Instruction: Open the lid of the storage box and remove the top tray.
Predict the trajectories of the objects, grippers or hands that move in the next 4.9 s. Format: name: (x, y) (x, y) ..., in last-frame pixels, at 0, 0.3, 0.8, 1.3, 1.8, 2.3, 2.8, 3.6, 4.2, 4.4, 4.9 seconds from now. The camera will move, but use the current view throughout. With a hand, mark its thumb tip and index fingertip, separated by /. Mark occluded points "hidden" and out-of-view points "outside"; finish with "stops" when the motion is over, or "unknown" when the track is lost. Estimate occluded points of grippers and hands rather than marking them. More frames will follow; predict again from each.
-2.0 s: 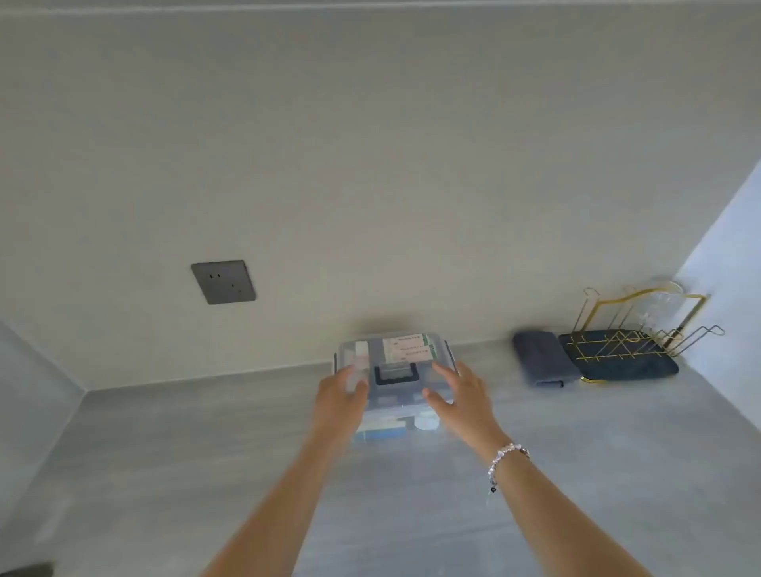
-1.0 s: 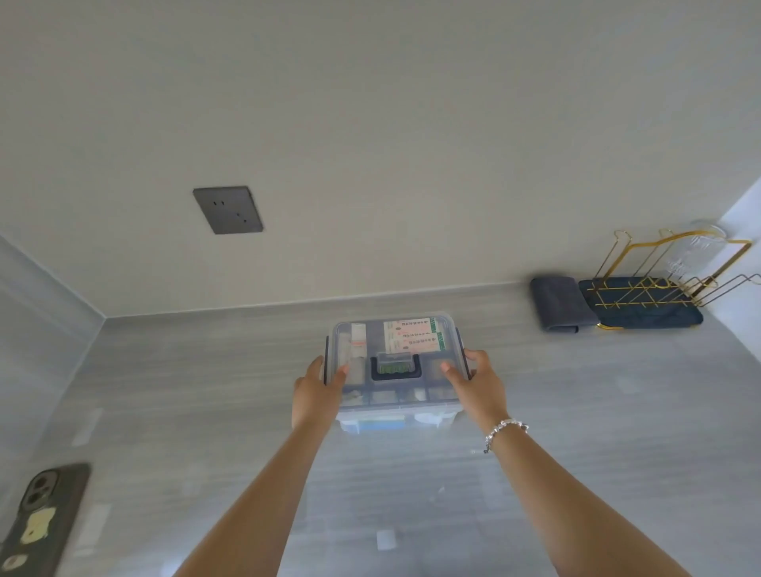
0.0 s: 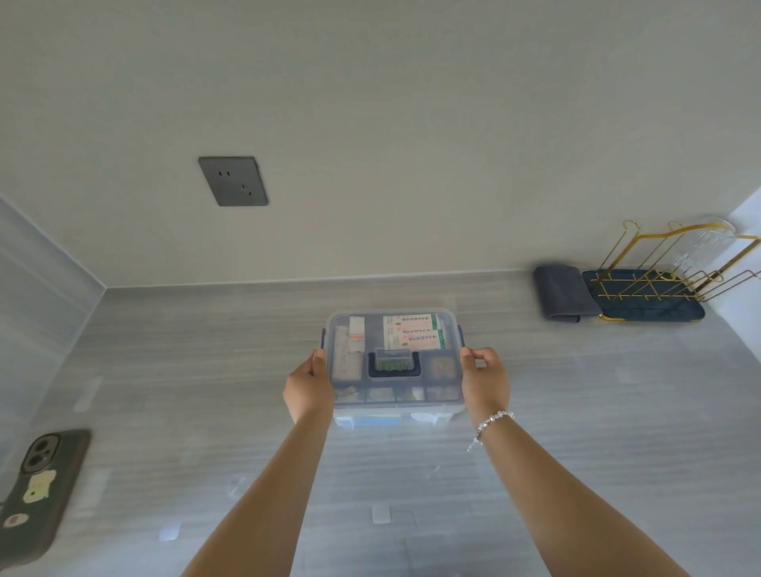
clear lid with blue handle: (394, 358) (394, 359) (393, 359) (393, 359) (394, 358) (407, 343) (570, 395) (604, 374) (585, 379) stops
left hand: (316, 349)/(326, 367) (312, 350)/(330, 371) (317, 352)/(324, 372) (306, 353)/(324, 371) (324, 351)/(316, 342) (334, 334)/(342, 316) (517, 370)/(499, 350) (556, 383)/(558, 373) (549, 379)/(521, 366) (530, 375)/(533, 364) (381, 379)/(377, 362)
right hand: (468, 347)/(464, 355) (472, 348)/(469, 357) (460, 350)/(469, 357) (452, 350)/(474, 338) (451, 353)/(466, 347) (471, 337)/(476, 322) (647, 397)/(656, 393) (688, 394)/(666, 383) (646, 385)/(644, 378) (600, 374)/(593, 368) (453, 383)/(463, 364)

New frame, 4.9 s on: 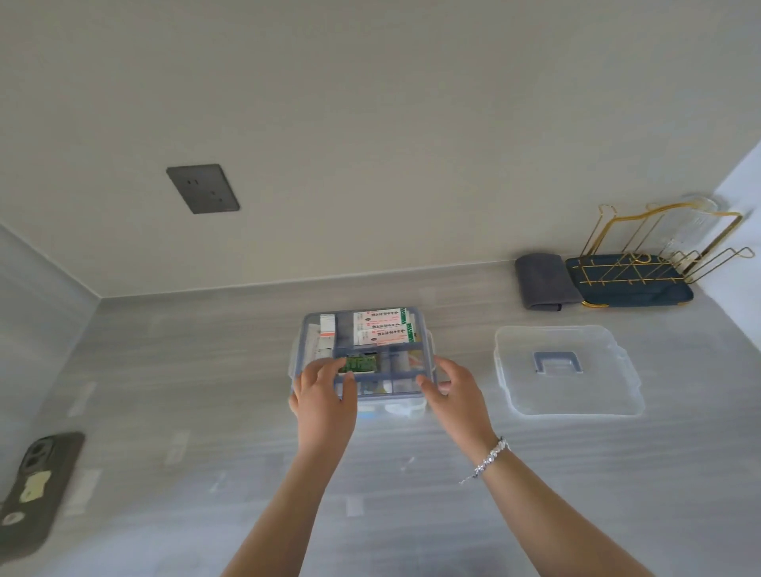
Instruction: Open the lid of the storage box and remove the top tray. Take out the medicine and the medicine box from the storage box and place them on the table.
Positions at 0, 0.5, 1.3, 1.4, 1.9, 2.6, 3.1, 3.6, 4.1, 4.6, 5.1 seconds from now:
blue compartment tray with bandages: (363, 353) (363, 353) (343, 388) (342, 389) (341, 388) (339, 388) (349, 377) (531, 422) (595, 475) (595, 481) (587, 471)
left hand: (345, 373)/(343, 357) (316, 376)/(290, 356) (275, 387)/(273, 385) (276, 387)/(274, 385) (279, 382)/(276, 386) (274, 381)/(278, 383) (282, 363)/(275, 362) (458, 389)/(447, 370) (523, 453)/(539, 463) (523, 461)/(534, 470) (508, 430)/(500, 414)
right hand: (418, 375)/(430, 356) (408, 371)/(428, 358) (408, 377)/(412, 376) (408, 378)/(411, 379) (407, 375)/(413, 377) (404, 374)/(407, 378) (423, 367)/(424, 367) (613, 425)/(607, 410) (664, 473)/(652, 460) (657, 468)/(643, 459) (638, 443)/(635, 435)

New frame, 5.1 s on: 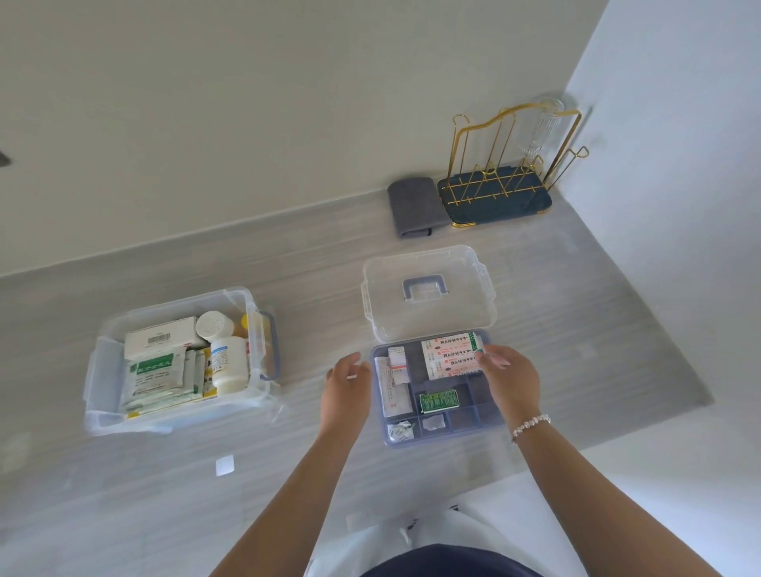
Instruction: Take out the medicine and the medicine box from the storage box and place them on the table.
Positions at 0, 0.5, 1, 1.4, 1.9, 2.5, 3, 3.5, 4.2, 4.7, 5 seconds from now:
white medicine bottle with blue-striped label: (230, 363) (230, 363) (230, 363) (222, 355) (211, 361) (235, 345) (333, 376) (327, 392) stops
left hand: (362, 364)/(360, 350) (218, 371)/(235, 353) (146, 379)/(151, 359) (165, 364)/(168, 349) (161, 354)/(175, 346) (213, 353)/(211, 328) (334, 368)/(340, 339) (331, 388)/(344, 370) (190, 343)/(207, 333) (150, 378)/(164, 359) (155, 375)/(162, 357)
right hand: (480, 352)/(483, 344) (296, 345)/(292, 343) (212, 370)/(229, 351) (199, 351)/(228, 334) (182, 349)/(210, 331) (251, 325)/(268, 335) (352, 365)/(343, 367) (340, 380)/(335, 373) (221, 346)/(210, 333) (200, 366)/(204, 373) (183, 369)/(199, 373)

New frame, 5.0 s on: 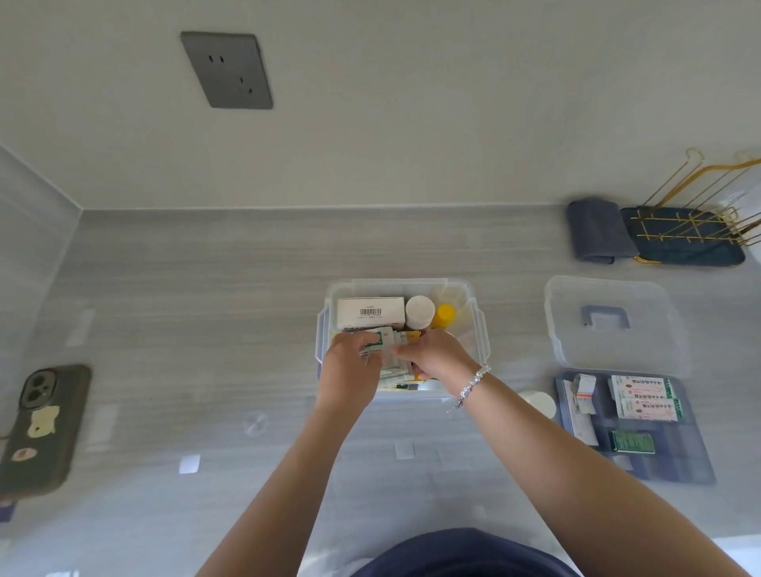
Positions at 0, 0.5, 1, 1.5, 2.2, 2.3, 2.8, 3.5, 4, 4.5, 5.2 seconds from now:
stack of green and white medicine sachets: (388, 355) (398, 351) (513, 412) (504, 468) stops
yellow medicine box: (405, 367) (405, 367) (405, 367) (405, 367) (405, 367) (405, 367) (382, 357) (394, 350) (446, 389) (410, 457) (402, 457)
left hand: (375, 350)/(374, 331) (367, 338)/(370, 318) (483, 404)/(494, 397) (487, 472)/(481, 439) (466, 426)/(480, 420) (451, 407)/(462, 400) (389, 355)/(389, 335) (384, 353)/(383, 330) (411, 387)/(402, 355) (380, 464)/(372, 440) (367, 446)/(355, 428)
right hand: (390, 348)/(414, 358) (403, 345)/(407, 336) (524, 408)/(518, 393) (515, 465)/(513, 457) (514, 441)/(513, 430) (500, 424)/(498, 413) (426, 355)/(418, 352) (422, 339)/(420, 343) (496, 385)/(483, 383) (444, 453)/(453, 446) (444, 444)/(448, 440)

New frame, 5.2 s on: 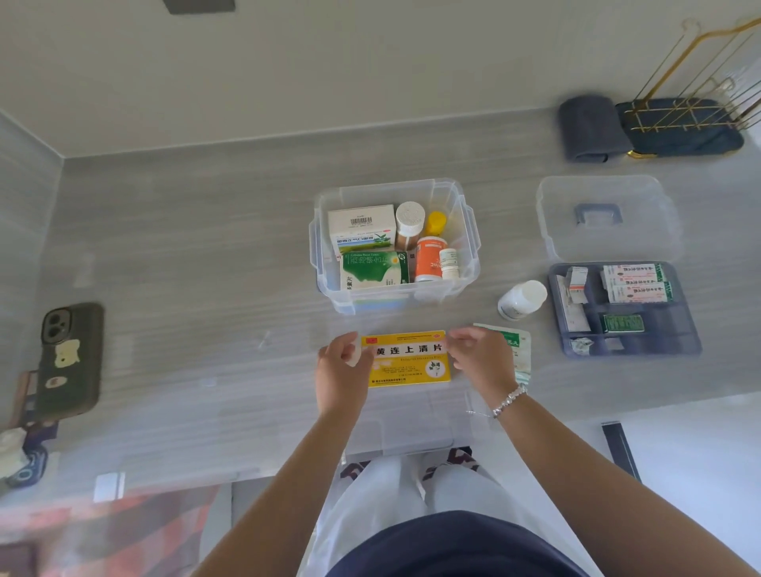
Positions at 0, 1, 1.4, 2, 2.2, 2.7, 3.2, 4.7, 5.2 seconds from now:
green and white medicine box: (373, 269) (380, 270) (388, 254) (423, 290) (419, 331) (406, 356) stops
blue and green loratadine box: hidden hidden hidden (372, 268) (372, 268) (372, 268) (372, 268) (392, 210) (271, 260)
left hand: (370, 344)/(358, 332) (376, 261)/(366, 246) (380, 249)/(370, 222) (383, 296)/(370, 260) (381, 337)/(375, 305) (371, 360)/(366, 332) (374, 300)/(378, 286) (359, 234)/(359, 199) (243, 280)/(221, 244)
right hand: (442, 337)/(446, 335) (397, 253)/(403, 272) (409, 239)/(419, 251) (452, 279)/(466, 265) (445, 319)/(457, 305) (425, 344)/(436, 334) (436, 300)/(442, 292) (420, 232)/(412, 199) (315, 263)/(313, 232)

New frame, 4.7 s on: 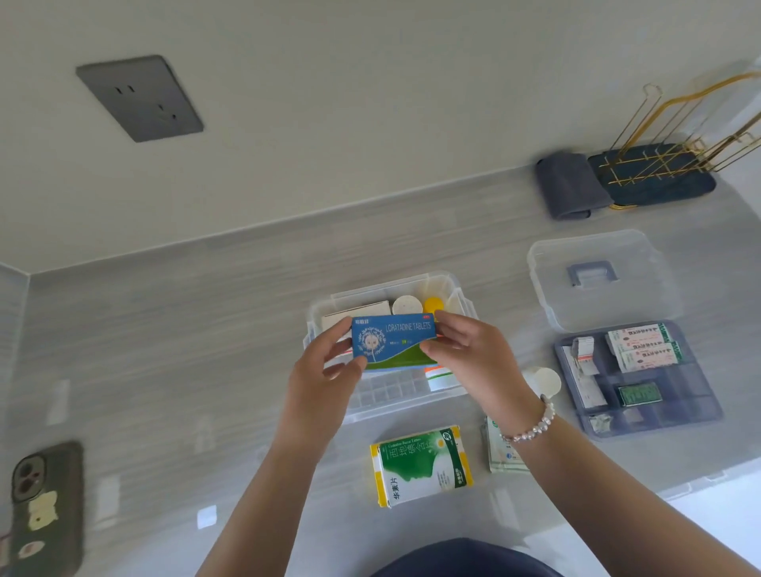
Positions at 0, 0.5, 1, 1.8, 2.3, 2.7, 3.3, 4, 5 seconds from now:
green and white medicine box: (421, 465) (421, 465) (421, 465) (421, 465) (417, 468) (414, 467) (392, 378) (385, 372) (381, 381)
blue and green loratadine box: (395, 340) (270, 427) (236, 508) (250, 500) stops
left hand: (360, 356)/(355, 318) (239, 442)/(212, 410) (212, 514)/(197, 495) (282, 481)/(283, 463) (380, 468)/(375, 454) (386, 467)/(387, 445) (355, 384)/(351, 358) (375, 377)/(373, 369) (383, 423)/(400, 417)
right hand: (424, 347)/(413, 323) (319, 413)/(312, 376) (266, 494)/(273, 470) (313, 467)/(312, 451) (434, 445)/(440, 428) (432, 463)/(438, 426) (410, 374)/(412, 330) (411, 358)/(412, 356) (446, 407)/(432, 398)

